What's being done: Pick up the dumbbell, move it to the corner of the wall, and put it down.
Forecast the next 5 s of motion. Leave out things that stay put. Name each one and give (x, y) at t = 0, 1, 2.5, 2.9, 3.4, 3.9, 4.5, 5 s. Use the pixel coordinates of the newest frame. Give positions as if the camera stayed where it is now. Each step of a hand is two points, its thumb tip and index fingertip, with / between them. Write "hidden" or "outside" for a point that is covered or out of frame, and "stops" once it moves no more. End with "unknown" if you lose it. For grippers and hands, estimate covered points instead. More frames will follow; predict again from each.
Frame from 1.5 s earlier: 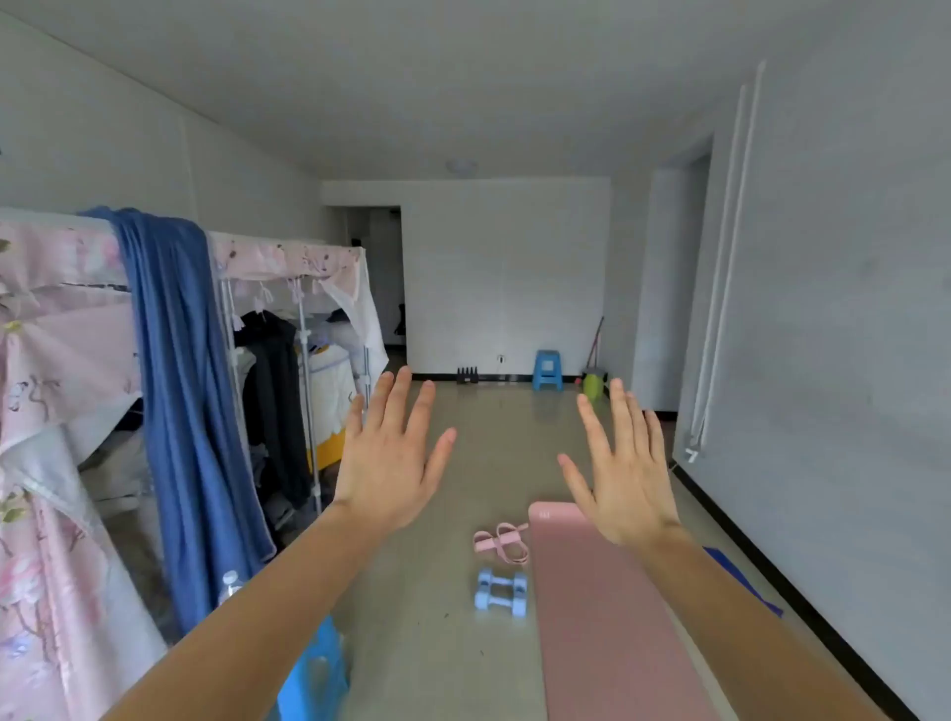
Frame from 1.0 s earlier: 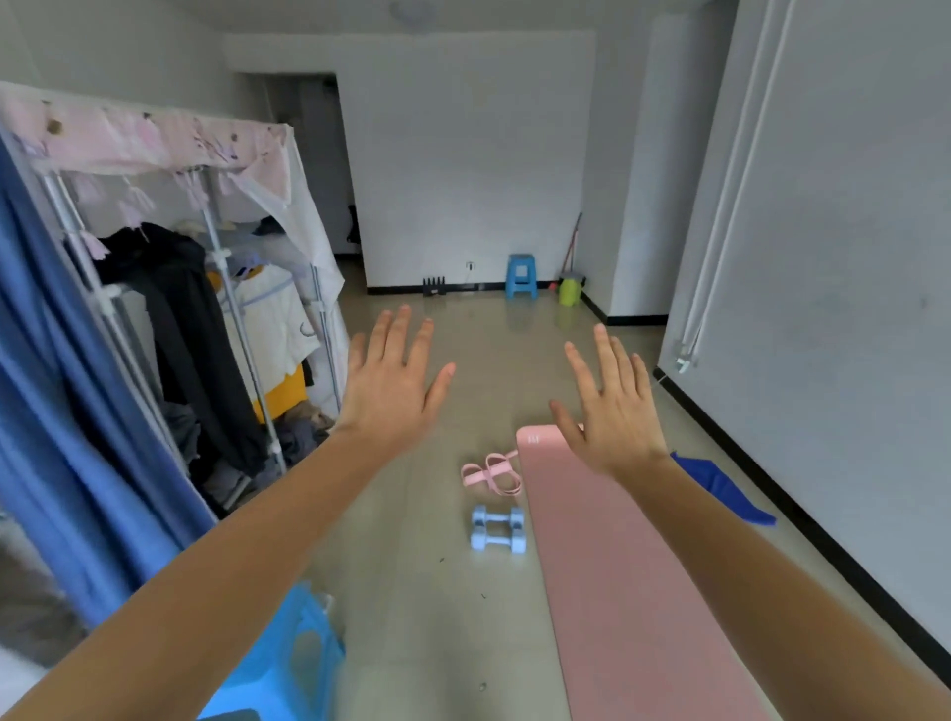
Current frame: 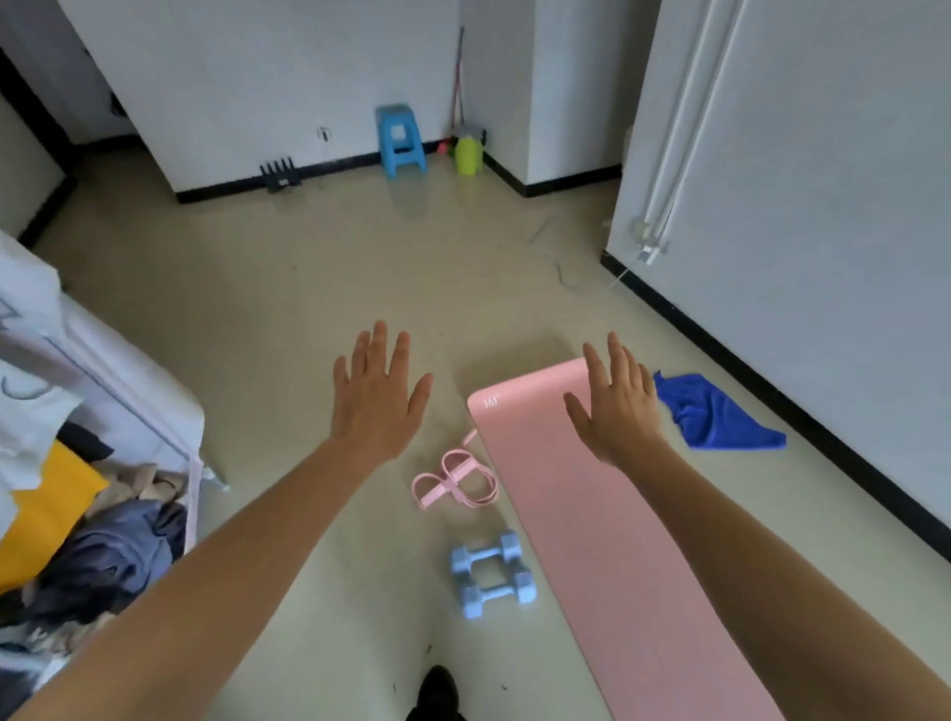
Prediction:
light blue dumbbell: (486, 553) (486, 553) (546, 421) (634, 401) hidden hidden hidden hidden
light blue dumbbell: (498, 592) (498, 592) (617, 511) (756, 646) hidden hidden hidden hidden
left hand: (423, 374)/(398, 332) (496, 513)/(494, 500) (571, 409)/(559, 420) (684, 391)/(671, 394) unknown
right hand: (571, 394)/(594, 348) (542, 544)/(565, 545) (624, 478)/(622, 497) (797, 587)/(784, 617) unknown

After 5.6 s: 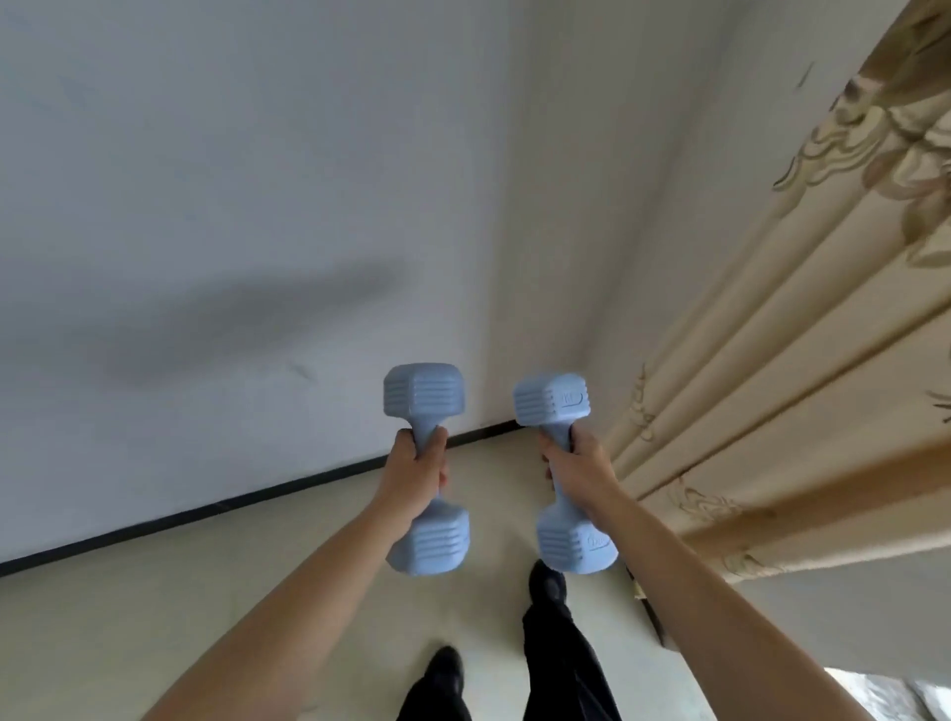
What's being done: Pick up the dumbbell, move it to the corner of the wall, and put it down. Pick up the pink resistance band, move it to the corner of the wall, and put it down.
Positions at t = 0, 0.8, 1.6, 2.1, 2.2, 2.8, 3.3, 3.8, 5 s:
light blue dumbbell: (426, 467) (467, 490) (466, 471) (469, 473) (469, 473) (469, 473) (469, 473) hidden hidden
light blue dumbbell: (565, 471) (528, 496) (494, 466) (503, 465) (503, 465) (503, 465) (503, 465) hidden hidden
left hand: (440, 432)/(433, 450) (470, 481)/(468, 485) (470, 472)/(469, 472) (457, 470)/(454, 464) (455, 465)/(450, 460) (397, 287)/(361, 261) outside unknown
right hand: (539, 433)/(546, 447) (519, 491)/(522, 488) (489, 469)/(489, 464) (500, 469)/(498, 461) (500, 463)/(499, 457) (461, 283)/(466, 245) (97, 413)/(41, 298) unknown

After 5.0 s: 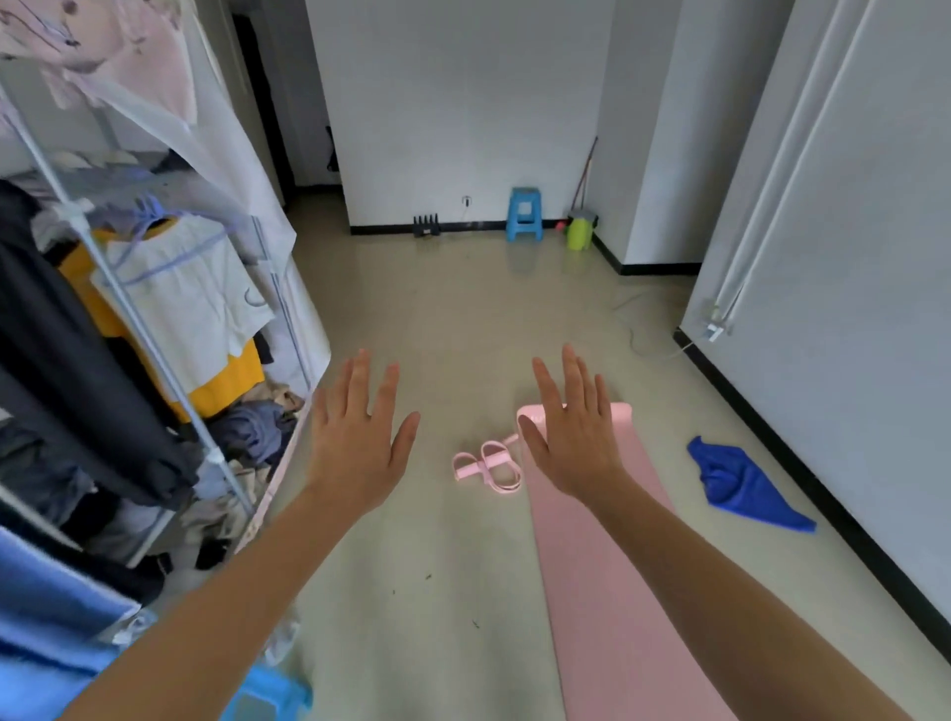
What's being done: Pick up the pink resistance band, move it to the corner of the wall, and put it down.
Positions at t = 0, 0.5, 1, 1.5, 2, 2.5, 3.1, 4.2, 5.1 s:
pink resistance band: (489, 465) (489, 465) (489, 465) (489, 465) (489, 465) (490, 463) (525, 340) (584, 408) hidden
left hand: (409, 415)/(386, 374) (454, 295)/(446, 276) (459, 259)/(456, 247) (481, 344)/(483, 340) (473, 453)/(475, 449) (475, 457)/(472, 458) (503, 334)/(501, 338) (569, 368)/(575, 374) outside
right hand: (527, 418)/(544, 365) (524, 312)/(544, 284) (504, 278)/(518, 259) (509, 362)/(527, 354) (486, 469)/(501, 461) (489, 483)/(493, 473) (542, 359)/(547, 354) (550, 440)/(555, 474) unknown

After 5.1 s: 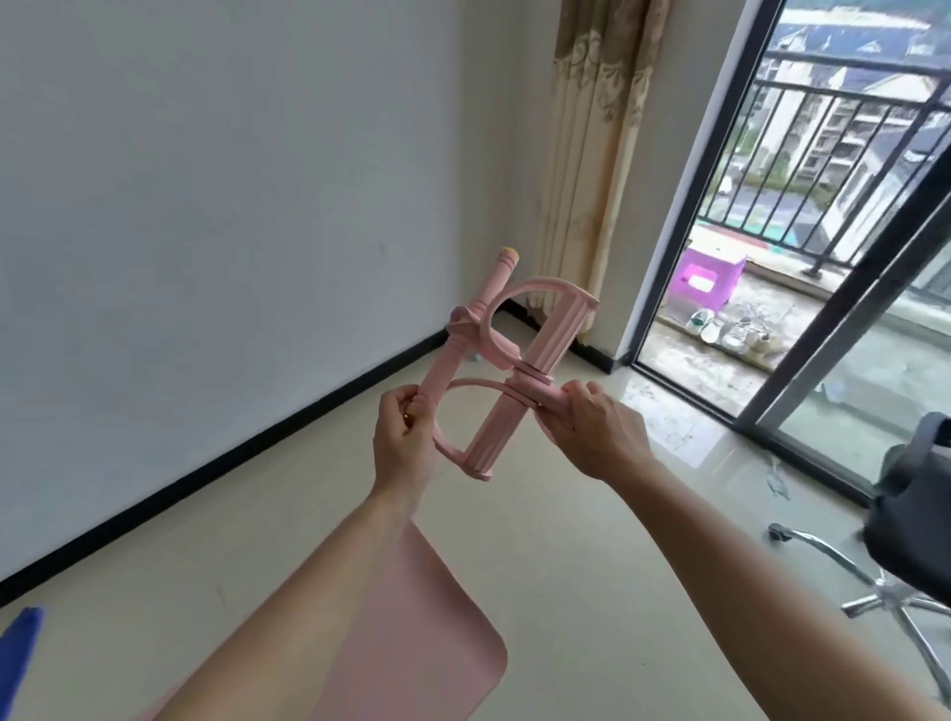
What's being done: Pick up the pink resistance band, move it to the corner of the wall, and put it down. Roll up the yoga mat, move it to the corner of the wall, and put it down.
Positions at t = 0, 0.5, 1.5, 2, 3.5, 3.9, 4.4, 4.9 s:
pink resistance band: (502, 372) (565, 216) (461, 211) (455, 300) (442, 367) stops
left hand: (424, 398)/(425, 394) (511, 244)/(510, 241) (443, 239)/(443, 237) (450, 322)/(451, 321) (426, 301)/(415, 302) (398, 164)/(380, 157) (429, 116)/(406, 103) (587, 224)/(583, 221)
right hand: (540, 404)/(569, 405) (577, 248)/(588, 244) (479, 228)/(480, 226) (471, 307)/(469, 306) (453, 293)/(447, 282) (430, 162)/(425, 143) (407, 109)/(392, 81) (486, 209)/(451, 185)

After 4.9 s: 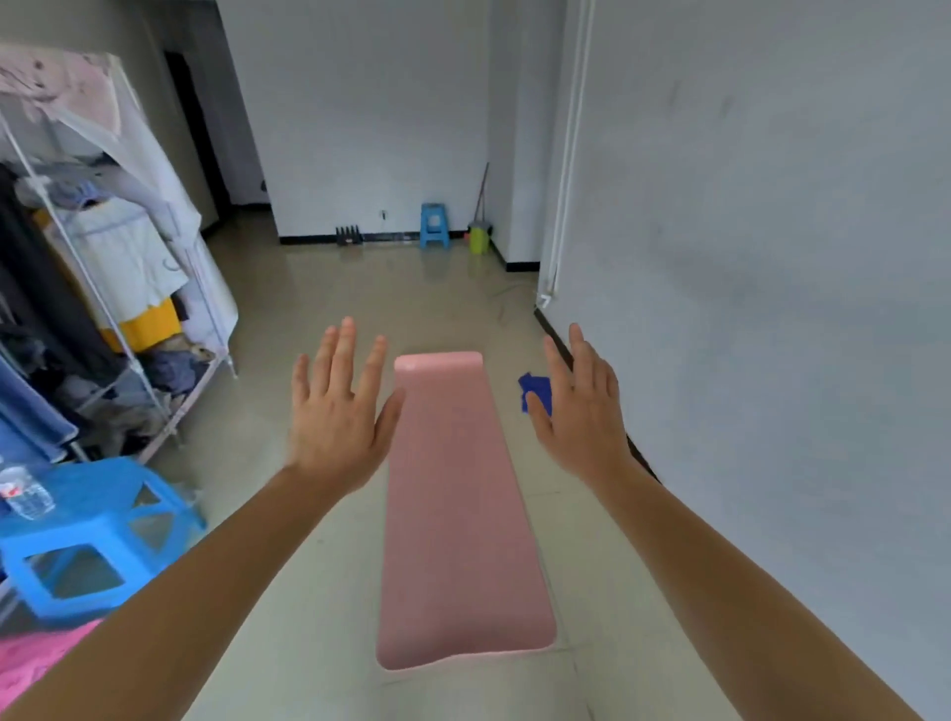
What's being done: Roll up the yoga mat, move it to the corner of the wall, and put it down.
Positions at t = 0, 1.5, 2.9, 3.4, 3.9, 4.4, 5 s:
pink yoga mat: (456, 498) (456, 498) (456, 498) (456, 498) (456, 498) (456, 498) (436, 380)
left hand: (393, 392)/(370, 348) (209, 204)/(205, 193) (387, 190)/(393, 185) (445, 208)/(456, 203) (454, 255)/(465, 257) (441, 331)/(446, 338) (437, 368)/(444, 374)
right hand: (536, 392)/(554, 346) (275, 230)/(283, 209) (406, 208)/(416, 197) (438, 228)/(448, 222) (427, 262)/(429, 262) (425, 329)/(427, 335) (425, 370)/(423, 378)

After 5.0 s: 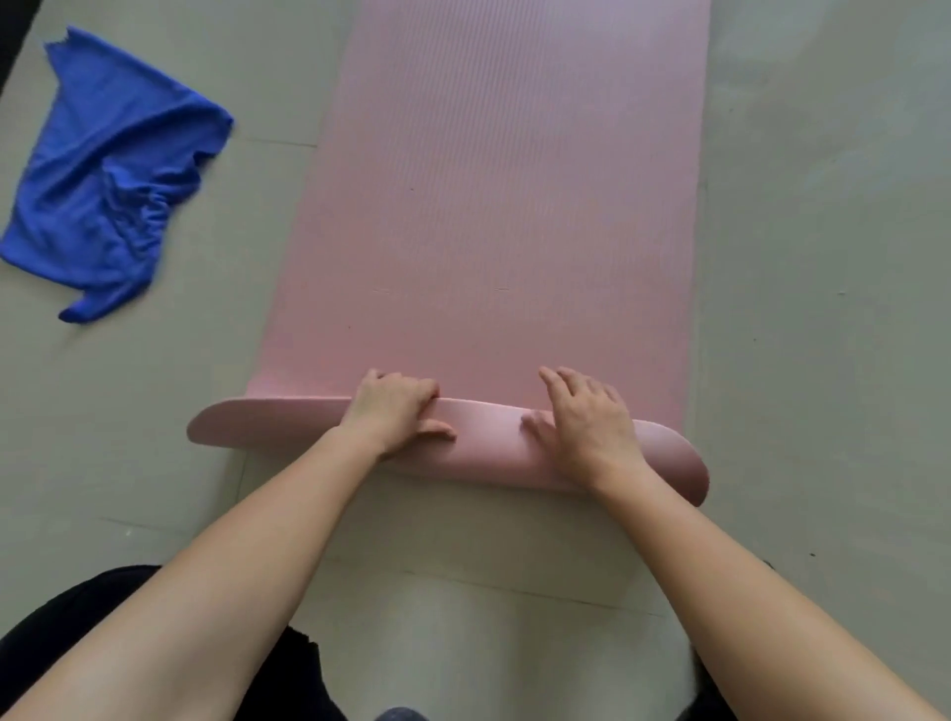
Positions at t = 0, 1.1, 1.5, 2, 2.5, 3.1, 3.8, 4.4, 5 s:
pink yoga mat: (490, 297) (488, 298) (488, 292) (474, 357) (472, 396) (481, 362) (481, 313) (480, 387) (484, 329)
left hand: (458, 430)/(431, 396) (477, 359)/(468, 297) (452, 367)/(482, 286) (466, 338)/(454, 318) (467, 493)/(453, 438) (475, 367)/(443, 365) (488, 292)/(458, 311) (476, 344)/(454, 357) (490, 293)/(454, 303)
right hand: (526, 415)/(544, 371) (553, 368)/(568, 327) (586, 401)/(577, 313) (524, 410)/(544, 357) (524, 450)/(543, 445) (534, 366)/(552, 364) (523, 364)/(558, 312) (555, 434)/(555, 349) (542, 412)/(574, 311)

